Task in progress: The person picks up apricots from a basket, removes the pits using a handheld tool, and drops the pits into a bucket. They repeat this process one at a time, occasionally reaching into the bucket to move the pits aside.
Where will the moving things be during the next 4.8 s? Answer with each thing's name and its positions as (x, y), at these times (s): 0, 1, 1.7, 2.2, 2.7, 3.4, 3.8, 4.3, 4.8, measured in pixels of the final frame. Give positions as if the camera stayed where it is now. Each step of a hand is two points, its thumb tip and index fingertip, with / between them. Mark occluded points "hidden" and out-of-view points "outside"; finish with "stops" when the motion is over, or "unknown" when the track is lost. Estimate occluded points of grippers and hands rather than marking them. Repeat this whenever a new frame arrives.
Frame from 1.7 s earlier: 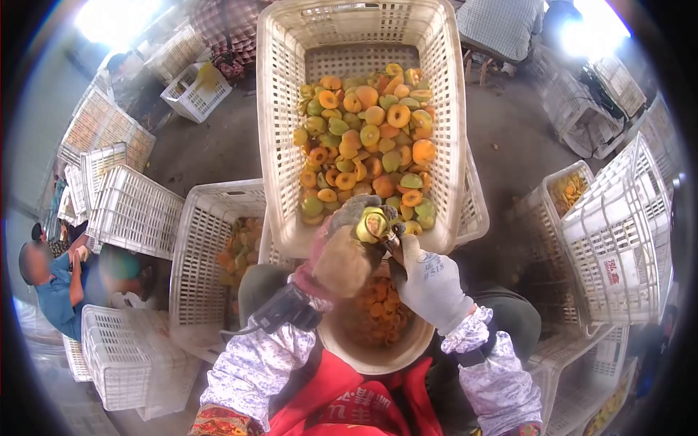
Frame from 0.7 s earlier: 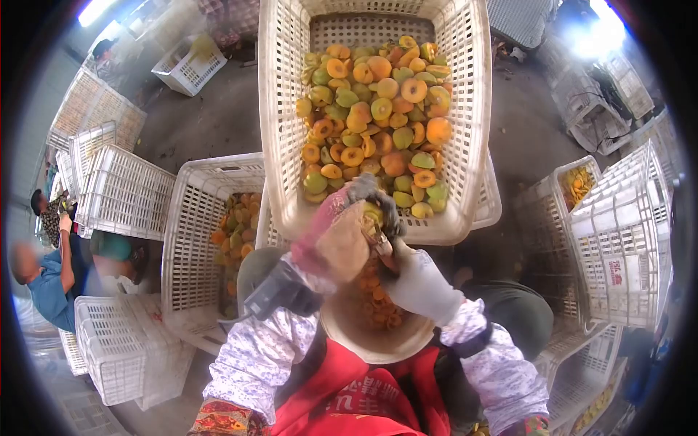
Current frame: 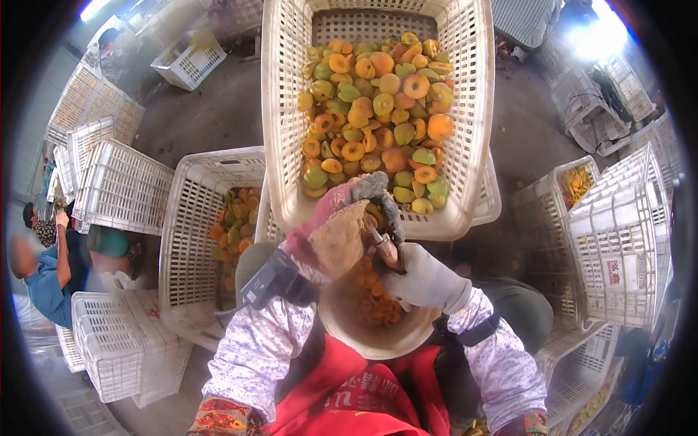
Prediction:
metal loop pitting tool with wooden handle: (383, 246) (392, 255) (409, 285) (472, 227) (494, 216) (503, 213) (466, 214) (394, 219) (380, 218)
green apricot half: (373, 217) (373, 209) (247, 235) hidden hidden hidden hidden hidden hidden
left hand: (367, 189)/(382, 198) (378, 215)/(378, 183) (230, 210)/(244, 200) (385, 182)/(367, 178) (293, 183)/(281, 169) (358, 155)/(342, 144) (361, 157)/(347, 142) (361, 191)/(380, 180) (335, 174)/(365, 173)
right hand: (382, 277)/(373, 260) (396, 280)/(389, 259) (419, 298)/(427, 284) (475, 248)/(485, 238) (494, 232)/(505, 229) (498, 231)/(509, 219) (467, 234)/(478, 219) (408, 241)/(414, 218) (392, 247)/(397, 209)

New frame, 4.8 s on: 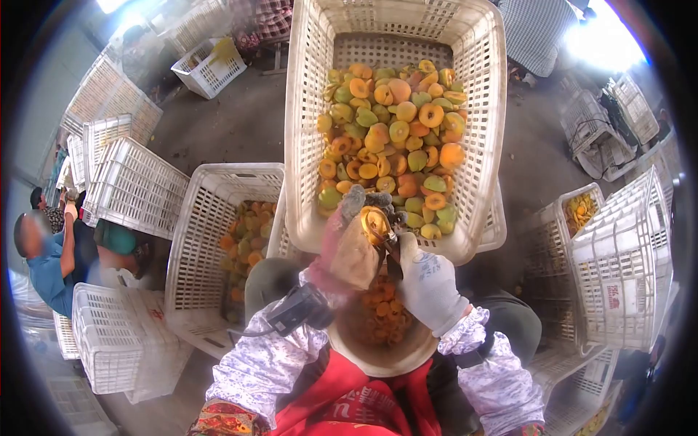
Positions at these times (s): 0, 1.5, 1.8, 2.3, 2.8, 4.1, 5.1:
metal loop pitting tool with wooden handle: (392, 241) (411, 303) (418, 284) (435, 262) (486, 226) (406, 243) (399, 263)
yellow-orange apricot half: (374, 223) (252, 232) hidden hidden hidden hidden hidden
orange apricot half: hidden hidden hidden hidden hidden (392, 225) (389, 243)
left hand: (353, 198)/(381, 198) (249, 210)/(253, 205) (344, 204)/(340, 184) (351, 180)/(351, 175) (413, 203)/(406, 192) (369, 194)/(389, 201) (396, 201)/(398, 219)
right hand: (401, 269)/(408, 234) (418, 316)/(428, 306) (426, 302)/(436, 290) (437, 275)/(448, 267) (481, 244)/(492, 235) (411, 263)/(421, 246) (399, 283)/(396, 272)

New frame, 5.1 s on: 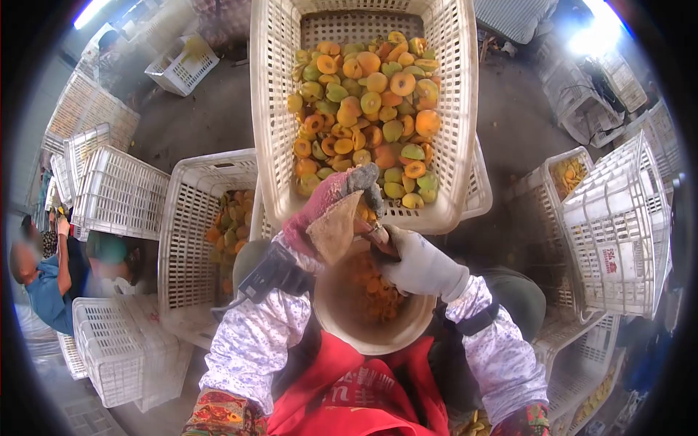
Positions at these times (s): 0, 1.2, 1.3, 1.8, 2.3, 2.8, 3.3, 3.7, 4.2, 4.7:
metal loop pitting tool with wooden handle: (377, 234) (390, 228) (389, 231) (380, 243) (403, 266) (421, 243) (391, 228) (375, 225) (370, 232) (382, 240)
orange apricot half: (363, 214) (373, 203) (372, 207) (374, 206) hidden hidden hidden hidden hidden hidden
green apricot half: hidden hidden hidden hidden hidden hidden (368, 204) (360, 205) (357, 208) (375, 219)
left hand: (366, 169)/(371, 188) (364, 172)/(386, 162) (371, 175)/(394, 167) (376, 180)/(402, 176) (222, 223)/(222, 207) (317, 186)/(314, 178) (353, 185)/(369, 176) (348, 194)/(361, 175) (336, 180)/(356, 184) (376, 172)/(385, 199)
right hand: (379, 255)/(375, 244) (390, 257)/(381, 241) (388, 251)/(384, 239) (377, 273)/(374, 274) (416, 284)/(424, 268) (429, 259)/(441, 250) (396, 250)/(407, 229) (378, 250)/(387, 226) (370, 257)/(373, 235) (382, 264)/(383, 249)

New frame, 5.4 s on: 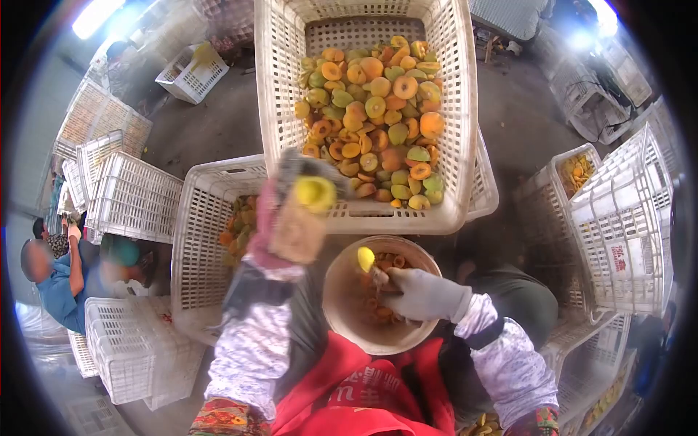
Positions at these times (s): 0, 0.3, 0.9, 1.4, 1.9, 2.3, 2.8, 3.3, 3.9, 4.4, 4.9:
metal loop pitting tool with wooden handle: (380, 277) (398, 288) (421, 245) (394, 227) (382, 226) (380, 232) (381, 240) (372, 242) (396, 290) (417, 251) (398, 219)
orange apricot half: hidden hidden hidden (374, 207) (363, 202) (365, 206) (368, 213) (361, 220) hidden hidden hidden
left hand: (284, 159)/(317, 170) (269, 192)/(263, 174) (362, 177)/(359, 173) (357, 194)/(375, 179) (372, 205)/(367, 172) (364, 195)/(372, 174) (349, 172)/(377, 194) (351, 176)/(375, 205) (232, 218)/(225, 198) (358, 186)/(351, 171) (343, 196)/(354, 184)
right hand: (384, 296)/(385, 298) (407, 302)/(412, 291) (430, 267)/(440, 253) (398, 253)/(406, 230) (382, 250)/(391, 224) (378, 255)/(381, 236) (378, 264)/(379, 250) (371, 271)/(374, 280) (409, 301)/(416, 290) (428, 269)/(439, 254) (399, 243)/(411, 224)

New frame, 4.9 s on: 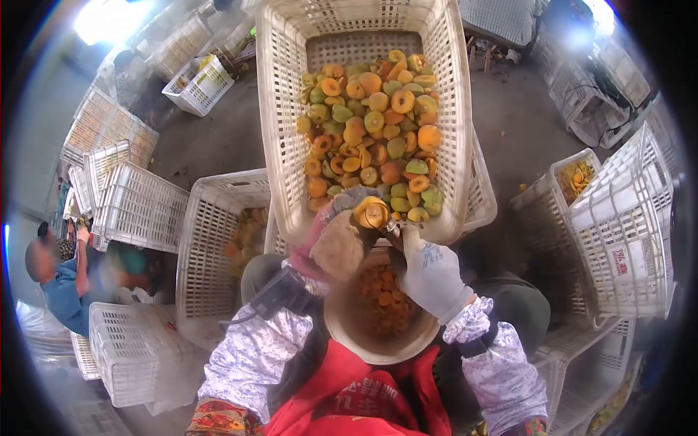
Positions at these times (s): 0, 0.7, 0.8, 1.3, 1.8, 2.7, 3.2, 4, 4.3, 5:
metal loop pitting tool with wooden handle: (394, 231) (385, 240) (386, 240) (385, 239) (390, 241) (383, 249) (387, 260) (433, 236) (435, 225) (385, 238)
orange apricot half: (371, 213) (369, 216) (369, 218) (373, 217) (371, 221) (374, 231) (370, 221) hidden hidden hidden
left hand: (342, 209)/(353, 197) (341, 190)/(365, 196) (343, 190)/(367, 197) (348, 190)/(374, 203) (367, 198)/(386, 207) (357, 195)/(369, 205) (350, 180)/(372, 207) (360, 198)/(364, 190) (360, 193)/(362, 185) (343, 204)/(361, 204)
right hand: (396, 254)/(407, 235) (385, 268)/(383, 254) (386, 268)/(383, 255) (386, 260)/(383, 248) (395, 265)/(397, 247) (380, 276)/(379, 278) (383, 293)/(381, 296) (437, 255)/(450, 246) (436, 246)/(450, 238) (389, 259)/(399, 240)

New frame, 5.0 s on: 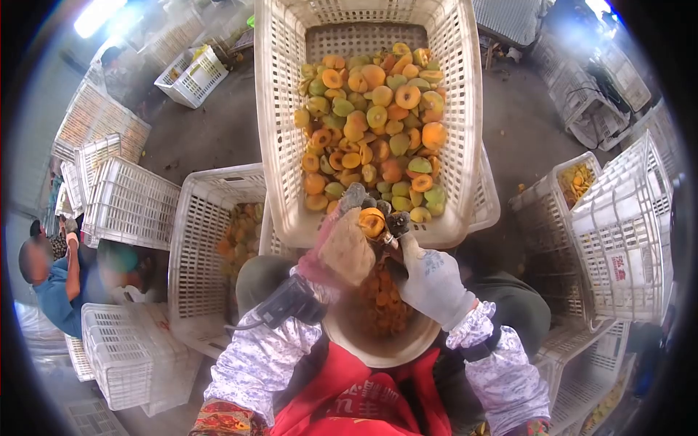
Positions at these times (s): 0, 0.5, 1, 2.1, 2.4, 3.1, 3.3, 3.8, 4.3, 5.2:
metal loop pitting tool with wooden handle: (390, 242) (389, 253) (391, 250) (385, 261) (390, 292) (410, 268) (415, 257) (391, 240) (381, 246) (498, 184)
orange apricot half: (371, 222) (373, 229) (375, 227) (377, 230) (334, 217) hidden hidden hidden hidden hidden
left hand: (345, 205)/(365, 204) (362, 199)/(381, 201) (374, 222)/(376, 190) (373, 201)/(394, 197) (325, 190)/(344, 181) (351, 208)/(342, 197) (345, 196)/(337, 191) (363, 225)/(374, 204) (353, 194)/(372, 201) (371, 217)/(377, 212)
right hand: (394, 264)/(404, 244) (391, 274)/(394, 261) (392, 275)/(396, 245) (383, 293)/(374, 292) (395, 311)/(399, 308) (422, 284)/(431, 272) (424, 279)/(435, 265) (398, 262)/(408, 246) (393, 271)/(401, 252) (483, 198)/(475, 208)

